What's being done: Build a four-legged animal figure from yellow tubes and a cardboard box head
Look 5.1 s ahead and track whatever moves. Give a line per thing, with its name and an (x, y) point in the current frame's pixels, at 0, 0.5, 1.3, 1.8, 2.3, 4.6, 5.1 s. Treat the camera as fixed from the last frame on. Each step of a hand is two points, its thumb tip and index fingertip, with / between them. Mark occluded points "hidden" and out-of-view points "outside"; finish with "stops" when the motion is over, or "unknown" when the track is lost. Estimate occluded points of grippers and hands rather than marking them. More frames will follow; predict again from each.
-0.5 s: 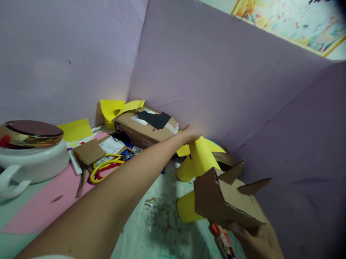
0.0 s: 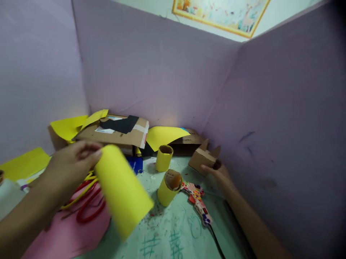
long yellow tube: (154, 164) (99, 221) (99, 221) (99, 221) (99, 221) hidden (174, 163)
short yellow cardboard-lined tube: (169, 188) (169, 188) (169, 188) (169, 188) (182, 179) (174, 188) (174, 188)
short yellow cardboard-lined tube: (164, 158) (164, 158) (164, 158) (164, 158) (152, 154) (147, 186) (147, 186)
floral-patterned hot glue gun: (196, 198) (196, 198) (203, 183) (211, 186) stops
right hand: (201, 163)/(206, 156) (208, 175)/(225, 160) (207, 194)/(206, 193) (189, 204)/(193, 175) (178, 182)/(187, 161) (204, 171)/(209, 157) (192, 165)/(196, 152)

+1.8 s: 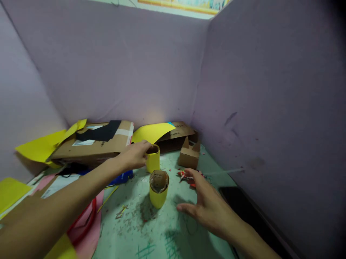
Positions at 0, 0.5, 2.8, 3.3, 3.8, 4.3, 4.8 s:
long yellow tube: (62, 250) (62, 250) hidden (151, 166) (151, 164) (140, 165) (140, 170)
short yellow cardboard-lined tube: (158, 189) (172, 177) (163, 188) stops
short yellow cardboard-lined tube: (153, 158) (135, 159) (134, 193) stops
left hand: (148, 156)/(155, 150) (125, 163)/(123, 167) unknown
right hand: (179, 202)/(182, 171) (163, 183)/(172, 158) (186, 167)/(191, 150) (176, 161)/(179, 147) (159, 178)/(162, 151) (163, 175)/(166, 151) (164, 178)/(165, 156)

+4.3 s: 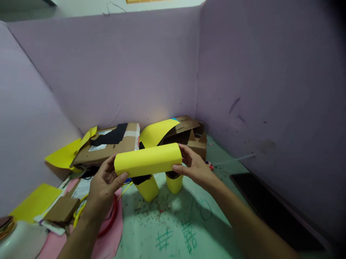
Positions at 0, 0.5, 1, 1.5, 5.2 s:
cardboard box head with pointed ears: (197, 146) (197, 146) (197, 146) (197, 146) (185, 154)
left hand: (130, 169)/(120, 154) (133, 177)/(124, 157) (137, 181)/(122, 158) (142, 184)/(127, 160) unknown
right hand: (171, 168)/(171, 146) (172, 171)/(172, 151) (171, 180)/(172, 145) (170, 180)/(171, 145) (193, 165)/(186, 135)

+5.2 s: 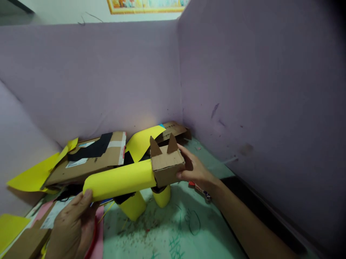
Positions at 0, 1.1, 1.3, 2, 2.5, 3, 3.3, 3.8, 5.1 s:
cardboard box head with pointed ears: (168, 165) (194, 242) (194, 223) (188, 163) (167, 163) (166, 167) (165, 167) (160, 164) (156, 241)
long yellow tube: hidden (104, 192) (109, 190) (119, 182) (120, 182) (115, 185) (101, 194) (72, 208) hidden
right hand: (177, 177)/(170, 144) outside/(189, 198) (213, 226)/(195, 187) (191, 185)/(190, 140) (169, 182)/(169, 142) (169, 184)/(165, 144) (169, 182)/(165, 145) (165, 178)/(166, 143) (168, 183)/(166, 180)

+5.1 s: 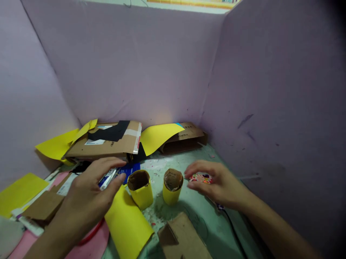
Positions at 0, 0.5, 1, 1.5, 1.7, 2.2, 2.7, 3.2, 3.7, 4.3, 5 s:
short yellow cardboard-lined tube: (172, 187) (174, 160) (158, 173) (159, 175) (158, 170) (166, 159) (162, 167) (160, 161) (170, 149) (169, 155) (173, 169)
left hand: (125, 172)/(121, 163) (133, 177)/(127, 159) (172, 194)/(171, 162) (175, 191)/(170, 173) (166, 188)/(164, 167) (150, 176)/(152, 169) (144, 174)/(147, 179) (141, 166)/(141, 178) (136, 156)/(137, 152) (151, 171)/(150, 174) (151, 179)/(161, 162)
right hand: (188, 184)/(186, 181) (185, 156)/(186, 160) (164, 190)/(176, 203) (160, 189)/(178, 206) (151, 186)/(170, 197) (173, 156)/(170, 154) (164, 169)/(165, 172) (176, 161)/(171, 164) (178, 158)/(176, 167) (183, 165)/(178, 161) (170, 183)/(166, 147)

